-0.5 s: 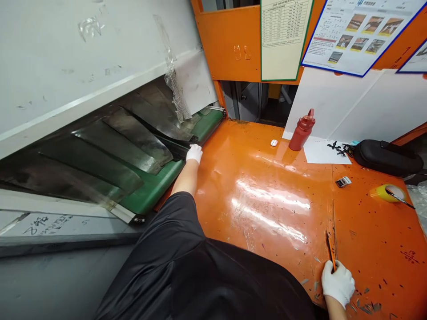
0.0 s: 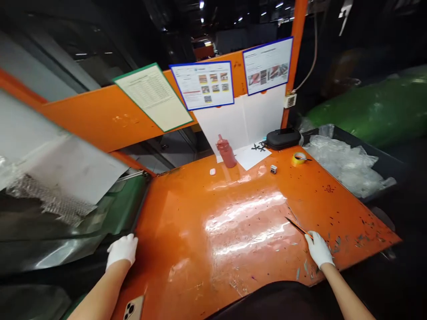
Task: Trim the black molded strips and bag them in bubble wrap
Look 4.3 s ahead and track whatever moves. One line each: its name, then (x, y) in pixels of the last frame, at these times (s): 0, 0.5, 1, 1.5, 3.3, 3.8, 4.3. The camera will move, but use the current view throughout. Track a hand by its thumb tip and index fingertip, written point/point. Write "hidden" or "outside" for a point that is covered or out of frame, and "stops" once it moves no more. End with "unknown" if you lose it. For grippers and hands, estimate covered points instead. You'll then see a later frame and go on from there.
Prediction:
long black molded strip: (57, 271) (158, 263) (260, 232) (264, 227) (289, 251) (282, 245) (289, 240)
long black molded strip: hidden (155, 234) (250, 209) (255, 206) stops
orange utility knife: (299, 228) (374, 250) outside outside outside (416, 231) (388, 214)
left hand: (131, 245)/(137, 244) (268, 195)/(260, 200) (360, 199)/(354, 192) (273, 229)/(264, 218) (328, 222)/(319, 213) (358, 238)/(345, 215) (360, 234)/(348, 217)
right hand: (306, 234)/(307, 234) (374, 262)/(372, 266) outside outside outside (414, 230)/(408, 238) (384, 213)/(378, 221)

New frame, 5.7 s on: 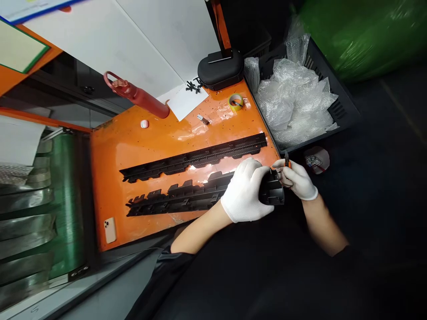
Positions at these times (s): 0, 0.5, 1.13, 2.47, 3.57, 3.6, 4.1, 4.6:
long black molded strip: (200, 196) (202, 193) (196, 186) (226, 180) stops
orange utility knife: (288, 163) (290, 161) (272, 146) (294, 196) hidden hidden (235, 207) (228, 204)
left hand: (273, 196)/(274, 172) (277, 192)/(277, 174) (264, 157)/(257, 147) (221, 175)/(217, 168) (199, 184)/(200, 179) stops
right hand: (282, 166)/(273, 167) (278, 168)/(281, 173) (272, 147)/(273, 149) (287, 181)/(289, 184) unknown

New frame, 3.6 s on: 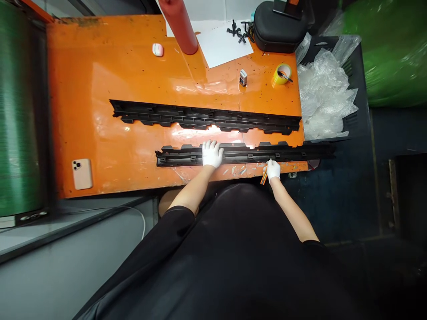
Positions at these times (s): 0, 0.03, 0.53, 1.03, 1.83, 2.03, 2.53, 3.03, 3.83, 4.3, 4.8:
long black molded strip: (244, 155) (243, 155) (244, 154) (245, 154) (246, 151) (247, 151) (246, 152) (247, 152) (248, 151) (255, 151) (243, 152)
orange utility knife: hidden hidden (259, 178) (254, 174) (247, 168) (231, 171) (228, 173) (210, 175) (270, 190) (289, 188) (270, 107)
left hand: (222, 149)/(220, 144) (222, 149)/(220, 144) (222, 150)/(221, 146) (222, 150)/(221, 147) (216, 143)/(213, 136) (195, 144)/(194, 137) (192, 148)/(190, 140) (192, 148)/(190, 140) (191, 155)/(194, 156) (194, 161)/(194, 162) unknown

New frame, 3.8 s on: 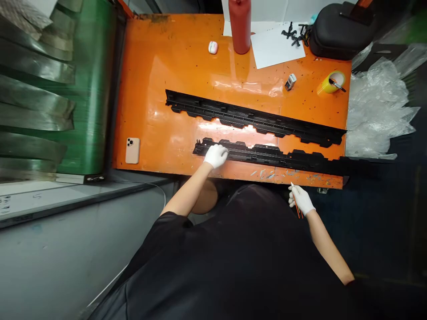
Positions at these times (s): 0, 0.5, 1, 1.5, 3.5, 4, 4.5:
long black molded strip: (280, 157) (286, 159) (274, 157) (274, 157) (255, 151) (256, 160) (259, 165)
long black molded strip: (254, 119) (254, 119) (254, 119) (254, 119) (259, 121) (262, 140) (262, 159)
orange utility knife: (296, 202) (317, 204) (311, 116) (306, 99) stops
small gray stamp: (290, 82) (290, 82) (290, 82) (287, 85) hidden (311, 109) (311, 109)
right hand: (290, 185)/(289, 189) (319, 187)/(315, 191) (315, 114)/(310, 114) (290, 83)/(289, 84) (323, 113)/(326, 105) (301, 154)/(292, 146) (286, 179)/(282, 166)

